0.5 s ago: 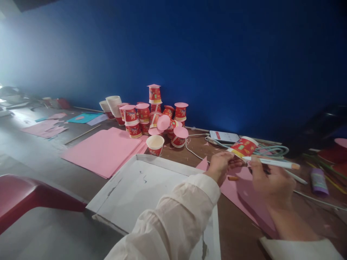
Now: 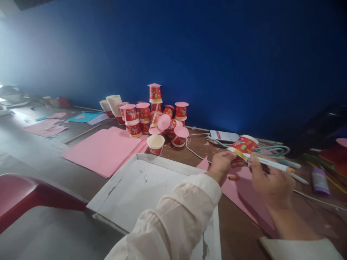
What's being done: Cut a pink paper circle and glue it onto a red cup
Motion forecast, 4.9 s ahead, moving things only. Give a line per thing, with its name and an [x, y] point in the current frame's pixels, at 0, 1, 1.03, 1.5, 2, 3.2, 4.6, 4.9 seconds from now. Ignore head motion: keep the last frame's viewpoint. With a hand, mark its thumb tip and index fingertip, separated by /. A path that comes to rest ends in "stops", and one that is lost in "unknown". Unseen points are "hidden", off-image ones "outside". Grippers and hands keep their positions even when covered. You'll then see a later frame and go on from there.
white marker with orange end: [269, 163] [272, 166] [272, 166] [274, 165] [277, 164] [268, 164] stops
left hand: [239, 152]/[239, 155] [226, 148]/[230, 149] [227, 148]/[230, 149] [234, 150]/[237, 151] [240, 151]/[240, 153] [240, 154]/[240, 155] stops
right hand: [253, 157]/[251, 153] [257, 157]/[260, 154] [256, 157]/[259, 154] [251, 159]/[254, 159] [265, 153]/[265, 151] [255, 157]/[249, 154] stops

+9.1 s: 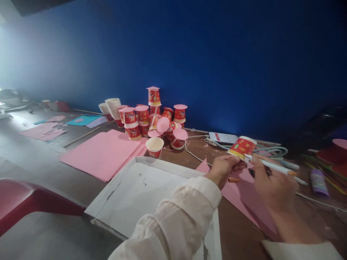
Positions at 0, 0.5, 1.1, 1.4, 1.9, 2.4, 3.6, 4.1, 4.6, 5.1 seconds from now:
red paper cup with yellow band: [243, 148] [243, 148] [243, 148] [243, 148] [242, 148] [244, 150] [251, 152] [241, 148] [241, 148] [243, 150]
left hand: [240, 159]/[244, 160] [243, 158]/[243, 161] [240, 159]/[243, 160] [241, 158]/[243, 160] [241, 159]/[245, 161] [245, 160]/[245, 164] [246, 166]/[247, 173] [242, 160]/[243, 161] [242, 160]/[243, 161] [245, 163]/[246, 165]

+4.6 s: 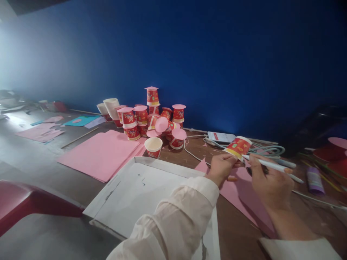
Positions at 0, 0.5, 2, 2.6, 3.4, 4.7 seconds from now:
red paper cup with yellow band: [239, 147] [241, 149] [244, 152] [239, 147] [245, 152] [240, 149]
left hand: [239, 159]/[241, 160] [242, 162]/[243, 163] [240, 166]/[241, 175] [239, 160]/[242, 163] [244, 165]/[243, 173] [241, 157]/[241, 160]

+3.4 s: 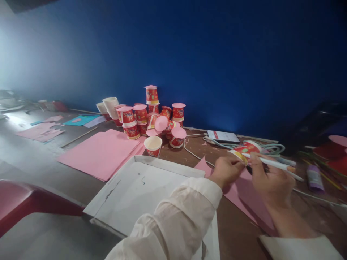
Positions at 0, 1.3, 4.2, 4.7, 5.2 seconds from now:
red paper cup with yellow band: [246, 151] [240, 148] [234, 146] [235, 150] [234, 152]
white marker with orange end: [269, 162] [270, 162] [266, 164] [271, 169] [267, 168]
left hand: [244, 164]/[243, 171] [241, 156]/[241, 159] [220, 141]/[229, 141] [224, 142]/[230, 143] [227, 144]/[231, 144]
right hand: [252, 155]/[251, 154] [254, 156]/[251, 154] [258, 157]/[258, 149] [257, 158]/[258, 148] unknown

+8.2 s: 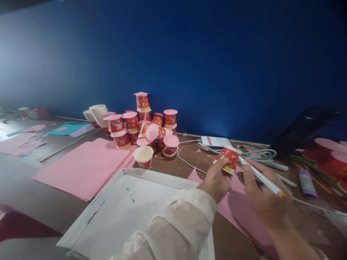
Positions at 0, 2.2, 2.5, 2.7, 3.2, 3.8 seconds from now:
white marker with orange end: [262, 177] [258, 174] stops
left hand: [229, 158]/[226, 155] [238, 162]/[234, 160] stops

